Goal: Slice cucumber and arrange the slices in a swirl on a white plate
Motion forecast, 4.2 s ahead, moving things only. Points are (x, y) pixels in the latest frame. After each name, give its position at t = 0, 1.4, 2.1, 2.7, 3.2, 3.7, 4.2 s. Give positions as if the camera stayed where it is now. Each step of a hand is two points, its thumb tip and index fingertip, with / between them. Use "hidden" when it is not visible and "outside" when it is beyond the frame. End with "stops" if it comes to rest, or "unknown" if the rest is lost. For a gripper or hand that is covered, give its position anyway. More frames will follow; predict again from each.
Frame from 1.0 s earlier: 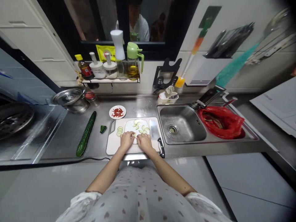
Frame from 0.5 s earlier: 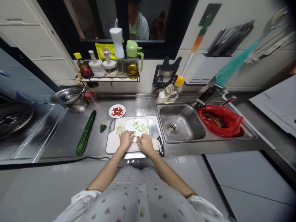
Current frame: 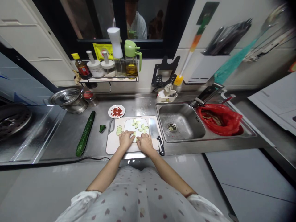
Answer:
thin cucumber slice: (119, 133) (119, 133) (119, 133) (119, 132) (121, 131) (127, 128) (129, 129)
left hand: (134, 135)/(133, 133) (134, 135)/(133, 133) (122, 135)/(120, 132) (119, 134)/(116, 133) (121, 131)/(119, 130) (126, 130)/(125, 128) (127, 128)/(125, 125)
right hand: (137, 140)/(137, 139) (137, 140)/(137, 138) (143, 137)/(142, 136) (144, 137)/(142, 137) (142, 135)/(140, 133) (129, 129)/(127, 125) (131, 125)/(130, 127)

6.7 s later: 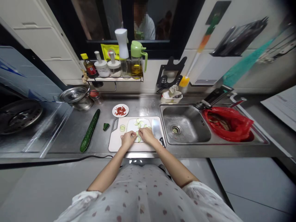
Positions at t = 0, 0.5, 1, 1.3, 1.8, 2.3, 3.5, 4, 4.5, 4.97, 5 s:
left hand: (136, 136)/(136, 135) (135, 136)/(136, 136) (136, 136)/(135, 136) (136, 136)/(135, 136) (137, 134)/(135, 135) (137, 134)/(135, 135) (137, 135)/(135, 135) (137, 135)/(135, 135) (136, 133)/(135, 134) (122, 130)/(120, 128) (122, 130)/(120, 128)
right hand: (140, 132)/(139, 134) (140, 133)/(140, 134) (140, 134)/(140, 134) (140, 133)/(140, 133) (143, 133)/(143, 134) (142, 134)/(142, 136) (142, 135)/(142, 136) (141, 139)/(140, 138) (145, 139)/(144, 139) (149, 137)/(148, 137) (149, 137)/(148, 137)

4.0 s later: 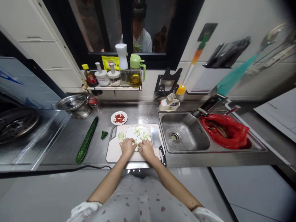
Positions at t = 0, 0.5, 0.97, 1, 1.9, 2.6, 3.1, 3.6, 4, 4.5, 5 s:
thin cucumber slice: (121, 137) (121, 137) (121, 137) (120, 137) (124, 137) (131, 138) (130, 139) (130, 137) stops
left hand: (135, 143)/(134, 143) (134, 142)/(133, 142) (120, 138)/(118, 136) (120, 138)/(118, 136) (123, 135)/(123, 134) (129, 136)/(129, 135) (129, 136)/(129, 134) (130, 137)/(127, 131) (129, 136)/(127, 131) (127, 136)/(128, 131) (128, 136)/(129, 133)
right hand: (139, 147)/(139, 147) (143, 147)/(142, 148) (148, 145)/(147, 145) (148, 145)/(147, 145) (141, 141)/(139, 141) (134, 136)/(133, 138) (133, 138)/(131, 139) (133, 138)/(132, 140) (133, 137)/(132, 139) (132, 136)/(132, 137) (132, 139)/(131, 139)

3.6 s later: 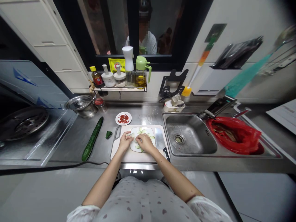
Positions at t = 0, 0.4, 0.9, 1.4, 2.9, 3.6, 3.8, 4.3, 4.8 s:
thin cucumber slice: (125, 135) (125, 135) (125, 135) (125, 135) (125, 135) (125, 135) (125, 135) (126, 135) (139, 144)
left hand: (134, 137)/(131, 132) (133, 137)/(131, 132) (131, 137)/(132, 132) (133, 137)/(134, 134) (133, 136)/(134, 134) (125, 138)/(122, 135) (125, 138)/(123, 135) (124, 135)/(124, 134) (137, 142)/(138, 141)
right hand: (137, 139)/(136, 141) (137, 138)/(136, 140) (136, 137)/(136, 138) (136, 140)/(135, 140) (136, 139)/(136, 140) (145, 141)/(144, 140) (146, 142)/(144, 140) (147, 142)/(145, 140) (140, 141)/(139, 143)

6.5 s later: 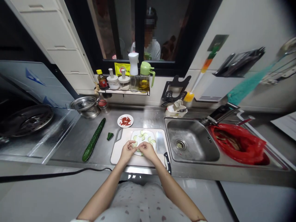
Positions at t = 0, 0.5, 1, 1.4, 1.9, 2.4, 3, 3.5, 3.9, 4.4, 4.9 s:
thin cucumber slice: (137, 147) (137, 142) stops
left hand: (137, 147)/(135, 142) (134, 143)/(133, 141) (133, 142)/(132, 140) (133, 141)/(133, 139) (132, 141)/(132, 139) (133, 140)/(133, 140) stops
right hand: (139, 147)/(139, 148) (139, 141)/(139, 141) (138, 138)/(137, 138) (139, 138)/(138, 139) (139, 138)/(138, 139) (139, 138)/(140, 136) (141, 140)/(140, 140) (141, 139)/(140, 140) (142, 140)/(140, 140) (145, 137)/(144, 138) (151, 143)/(149, 145)

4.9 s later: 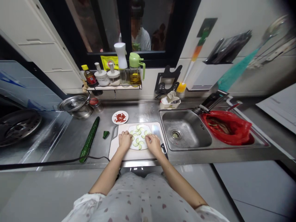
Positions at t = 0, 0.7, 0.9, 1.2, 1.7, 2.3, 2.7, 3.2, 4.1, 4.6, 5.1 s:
small red chili piece: hidden hidden hidden hidden hidden (117, 118) (119, 115) (134, 116) (137, 121) (137, 127) (138, 127)
left hand: (131, 137)/(133, 137) (107, 122)/(104, 121) (109, 120)/(106, 118) (115, 119)/(114, 117) (118, 117)/(118, 116) (116, 117)/(117, 117) (120, 114)/(120, 113) (133, 115)/(132, 115) (136, 120)/(134, 119) (135, 127)/(135, 126) (137, 128)/(137, 127)
right hand: (147, 137)/(145, 138) (153, 139)/(151, 138) (151, 140)/(149, 139) (152, 141)/(151, 140) (151, 142)/(149, 141) (146, 140)/(144, 140) (145, 135)/(143, 135) (140, 118)/(138, 119) (140, 120)/(139, 121) (140, 128)/(140, 129) (140, 128)/(140, 129)

